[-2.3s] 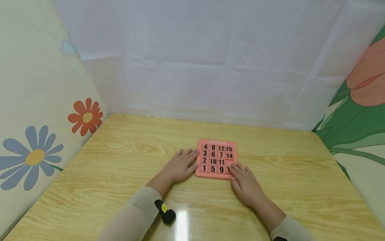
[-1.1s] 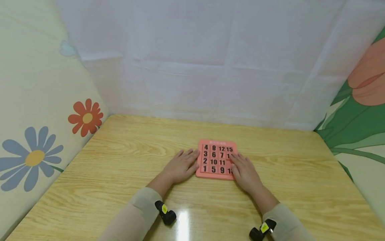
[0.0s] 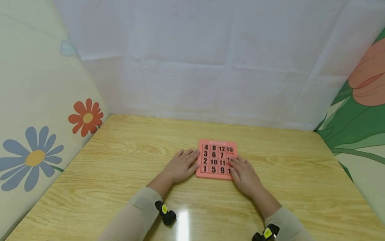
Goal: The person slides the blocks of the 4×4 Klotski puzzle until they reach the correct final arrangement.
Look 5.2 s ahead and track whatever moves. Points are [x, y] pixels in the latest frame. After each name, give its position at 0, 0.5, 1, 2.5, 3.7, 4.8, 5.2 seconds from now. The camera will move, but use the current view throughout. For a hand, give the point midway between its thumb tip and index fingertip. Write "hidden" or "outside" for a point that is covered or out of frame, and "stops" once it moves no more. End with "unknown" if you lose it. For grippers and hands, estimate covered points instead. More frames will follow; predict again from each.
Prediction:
right hand: [217, 164] [217, 166] [218, 166] [217, 153] [217, 159] [209, 154] unknown

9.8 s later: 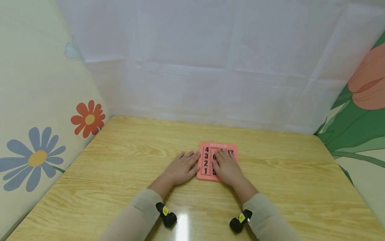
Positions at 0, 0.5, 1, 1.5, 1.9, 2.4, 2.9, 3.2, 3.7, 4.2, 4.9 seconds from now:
pink number tile 4: [207, 149] [207, 149] [210, 150] [214, 150] stops
right hand: [202, 155] [192, 154] [195, 155] [198, 155] [201, 155] [200, 155] [195, 159] [194, 160] [194, 158] [193, 156] [193, 154]

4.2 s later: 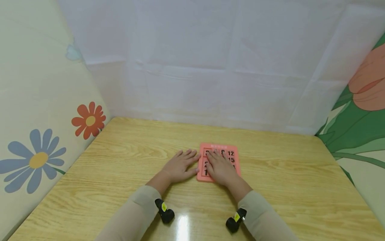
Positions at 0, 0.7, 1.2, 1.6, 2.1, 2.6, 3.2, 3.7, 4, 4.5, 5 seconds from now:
right hand: [194, 157] [193, 155] [194, 154] [195, 158] [195, 167] [193, 172] [193, 167] [193, 165] [193, 165] [194, 166] [195, 174]

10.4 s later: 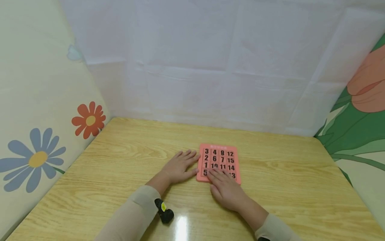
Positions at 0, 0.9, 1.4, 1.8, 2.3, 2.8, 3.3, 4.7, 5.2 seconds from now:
pink number tile 13: [232, 175] [232, 175] [232, 175] [232, 175] [232, 175] [232, 175] [231, 175] [223, 175] [222, 174]

